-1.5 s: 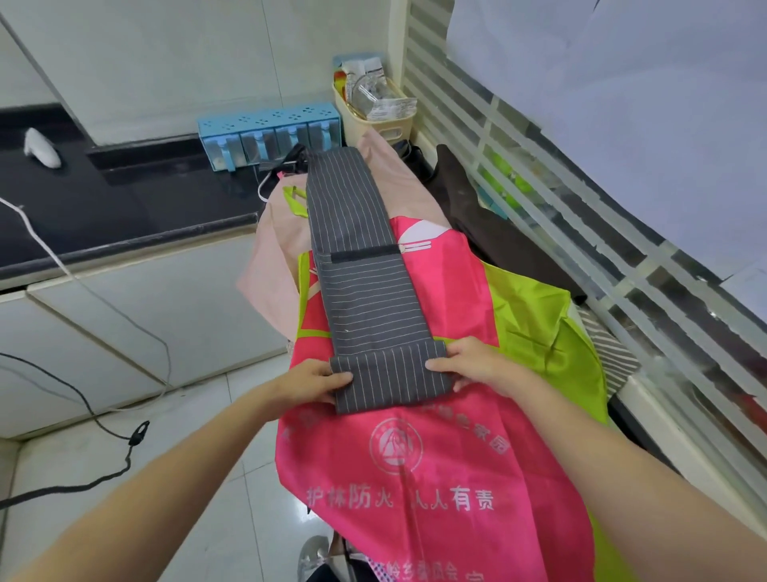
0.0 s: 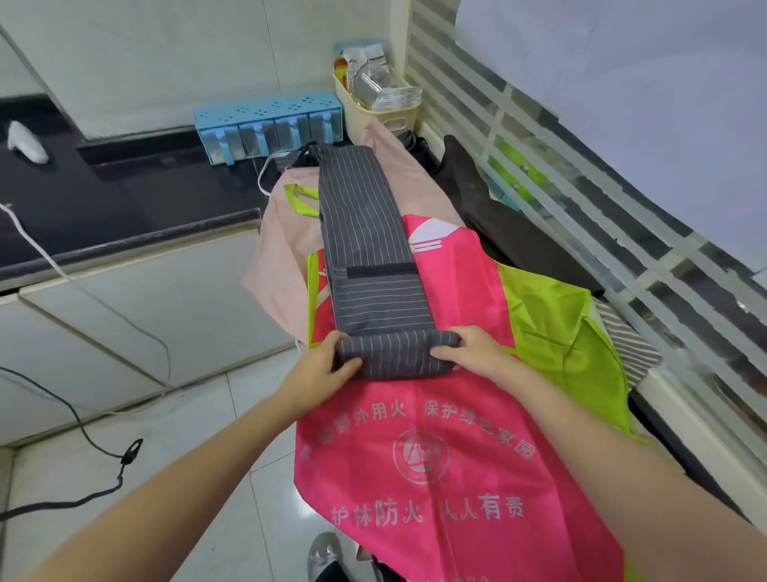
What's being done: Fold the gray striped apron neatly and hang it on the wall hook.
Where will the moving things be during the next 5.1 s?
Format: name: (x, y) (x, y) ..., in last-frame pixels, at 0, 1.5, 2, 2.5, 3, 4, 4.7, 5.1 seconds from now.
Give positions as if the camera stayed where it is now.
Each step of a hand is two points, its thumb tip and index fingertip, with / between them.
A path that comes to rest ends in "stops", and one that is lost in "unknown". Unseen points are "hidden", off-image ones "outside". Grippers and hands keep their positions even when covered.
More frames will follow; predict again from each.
gray striped apron: (373, 266) (357, 247) (353, 244) (351, 244) (352, 226) (354, 249) (344, 246) (351, 238)
left hand: (358, 358)/(352, 340) (344, 327)/(339, 322) (327, 261)/(304, 269) (342, 305)/(348, 292) (325, 234)/(335, 255) (341, 243)/(340, 247) (312, 257)/(309, 253) (328, 250)/(334, 238)
right hand: (431, 354)/(430, 350) (405, 316)/(408, 304) (393, 271)/(407, 285) (365, 333)/(376, 296) (378, 278)/(391, 270) (370, 265)/(381, 275) (349, 302)/(349, 282) (344, 259)/(351, 263)

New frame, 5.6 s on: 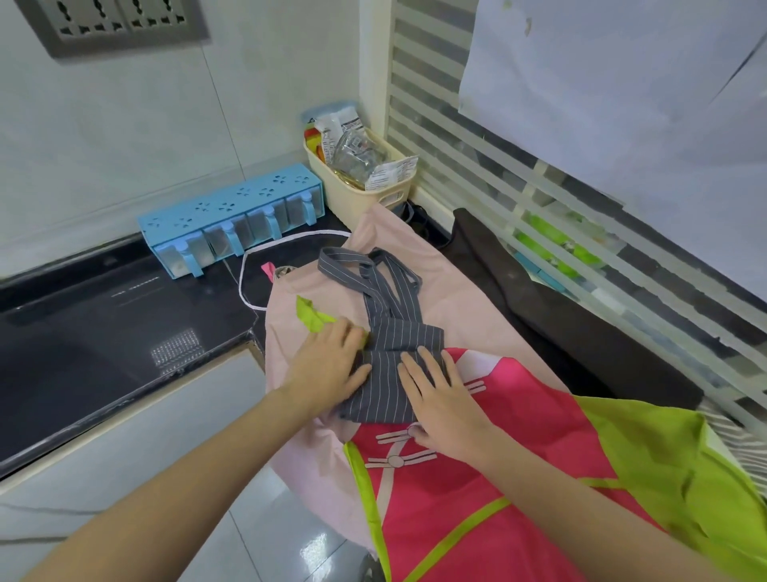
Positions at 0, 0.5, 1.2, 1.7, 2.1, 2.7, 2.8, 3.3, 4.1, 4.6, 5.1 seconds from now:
gray striped apron: (391, 368) (392, 373) (399, 355) (399, 361) (398, 363) (408, 311) (412, 313) (421, 307) (448, 248) (440, 229) (457, 270)
left hand: (373, 364)/(358, 339) (360, 418)/(364, 340) (388, 310)/(398, 338) (384, 348)/(379, 340) (396, 348)/(387, 332) (416, 303)/(431, 267) (422, 303)/(439, 261) (434, 288)/(439, 276) (460, 251)/(453, 260) (443, 226)/(435, 225) (453, 253)/(464, 270)
right hand: (423, 449)/(417, 379) (433, 449)/(424, 358) (428, 381)/(417, 345) (407, 345)/(419, 335) (374, 303)/(385, 303) (428, 227)/(460, 249) (418, 228)/(454, 245) (435, 259)/(431, 257) (472, 317)/(468, 271) (481, 297)/(480, 284) (505, 322)/(514, 251)

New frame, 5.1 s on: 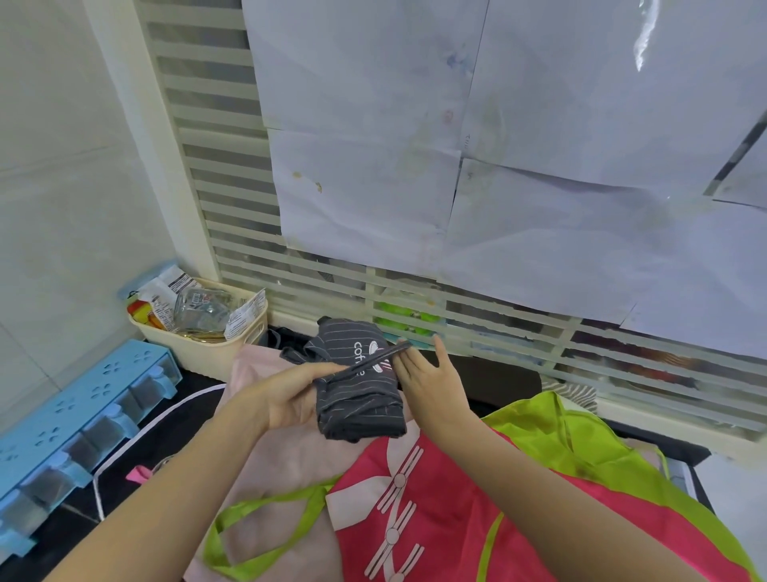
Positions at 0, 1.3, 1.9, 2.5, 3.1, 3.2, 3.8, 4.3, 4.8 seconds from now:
gray striped apron: (357, 382) (354, 381) (377, 423) (370, 410) (381, 402) (377, 398) (384, 382) (380, 417) (370, 404)
left hand: (351, 373)/(366, 382) (316, 377)/(344, 353) (366, 413)/(376, 367) (358, 398)/(373, 376) (362, 397)/(369, 383) (360, 394)/(368, 380) (360, 379)/(368, 354) (368, 402)/(375, 381) (367, 378)/(358, 362)
right hand: (409, 400)/(389, 343) (391, 378)/(398, 332) (376, 415)/(370, 366) (377, 381)/(397, 373) (402, 401)/(407, 375) (412, 389)/(408, 366) (482, 366)/(470, 359) (396, 396)/(373, 369) (368, 386)/(364, 378)

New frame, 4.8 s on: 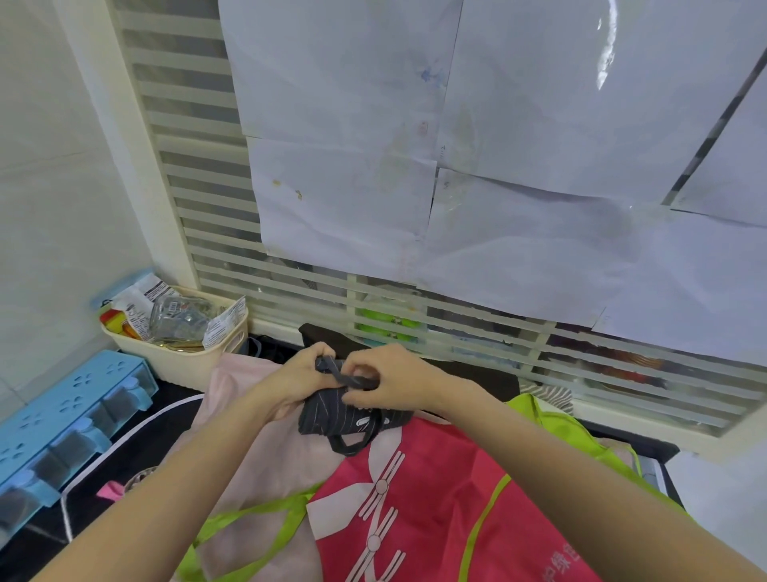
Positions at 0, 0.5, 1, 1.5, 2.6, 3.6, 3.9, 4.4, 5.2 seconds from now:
gray striped apron: (350, 410) (363, 417) (405, 381) (400, 359) (363, 389) (353, 333) (336, 343) (339, 316) (335, 352)
left hand: (348, 384)/(338, 368) (356, 377)/(339, 374) (340, 371)/(305, 376) (365, 365)/(341, 353) (364, 410)/(374, 379) (342, 329)/(354, 310) (320, 332)/(345, 320) (328, 293)/(330, 292) (329, 338)/(318, 323)
right hand: (347, 392)/(343, 384) (367, 405)/(370, 396) (414, 372)/(413, 371) (415, 349)/(412, 351) (401, 321)/(405, 318) (426, 356)/(432, 347) (441, 335)/(435, 327) (435, 311)/(437, 317) (424, 288)/(418, 286)

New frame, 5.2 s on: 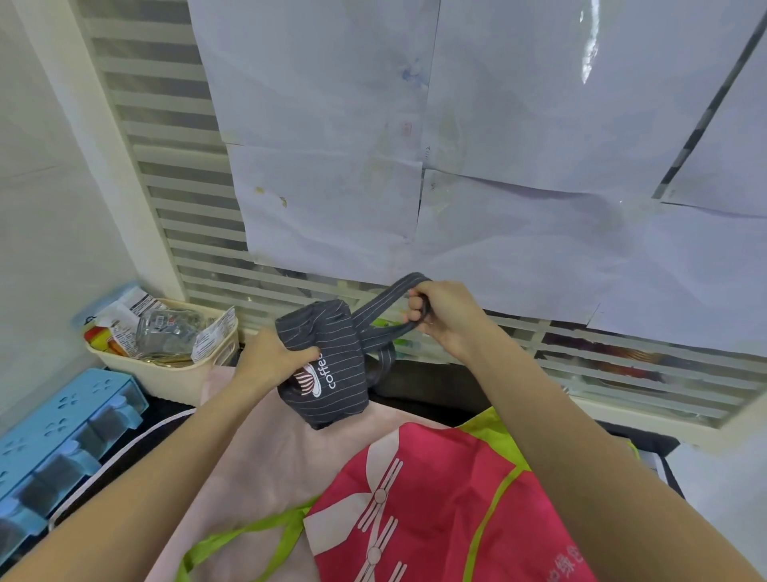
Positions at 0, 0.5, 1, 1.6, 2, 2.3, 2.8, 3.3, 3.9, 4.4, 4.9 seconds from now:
gray striped apron: (326, 362) (320, 331) (332, 338) (326, 334) (321, 319) (322, 311) (291, 303) (299, 307) (326, 338) (349, 378) (365, 404)
left hand: (319, 348)/(307, 333) (303, 322)/(284, 325) (320, 331)/(309, 334) (306, 321)/(305, 329) (306, 316)/(294, 320) (307, 308)/(307, 315) (282, 300)/(272, 310) (284, 303)/(265, 311) (326, 320)/(315, 310) (342, 368)/(341, 336) (368, 382)/(370, 361)
right hand: (414, 293)/(408, 292) (360, 333)/(368, 342) (369, 317)/(359, 327) (355, 357)/(368, 310) (341, 355)/(346, 367) (353, 411)/(336, 393) (351, 392)/(339, 392) (388, 312)/(382, 300) (338, 314)/(344, 296) (387, 261)/(388, 260) (354, 308)/(344, 317)

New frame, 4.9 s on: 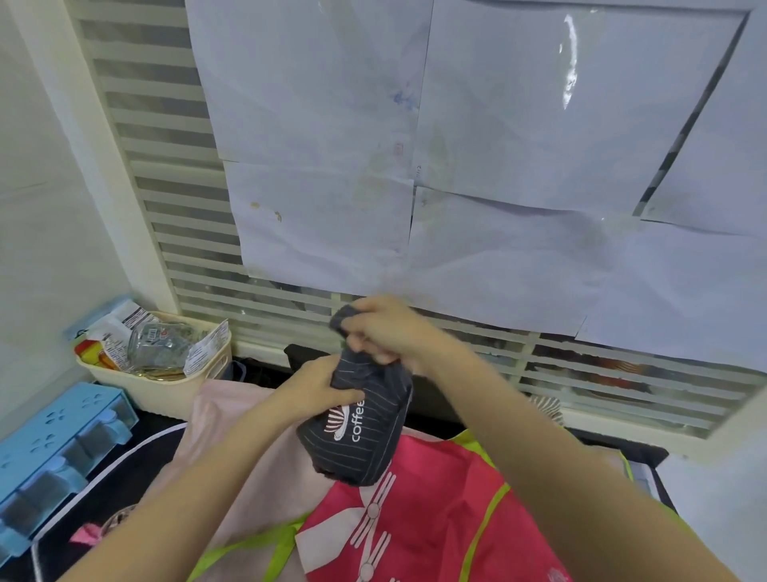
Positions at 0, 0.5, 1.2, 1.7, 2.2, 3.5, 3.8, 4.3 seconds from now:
gray striped apron: (358, 416) (353, 431) (370, 457) (381, 473) (366, 458) (328, 367) (312, 345) (303, 329)
left hand: (361, 395)/(363, 373) (366, 394)/(370, 385) (354, 456)/(366, 444) (370, 465)/(379, 449) (348, 450)/(355, 437) (337, 366)/(343, 359) (306, 332)/(326, 331) (312, 316)/(295, 325)
right hand: (347, 322)/(337, 330) (331, 354)/(317, 360) (371, 426)/(351, 409) (343, 387)/(329, 371) (416, 362)/(408, 343) (355, 375)/(368, 343) (372, 349)/(369, 348) (355, 307)/(346, 308)

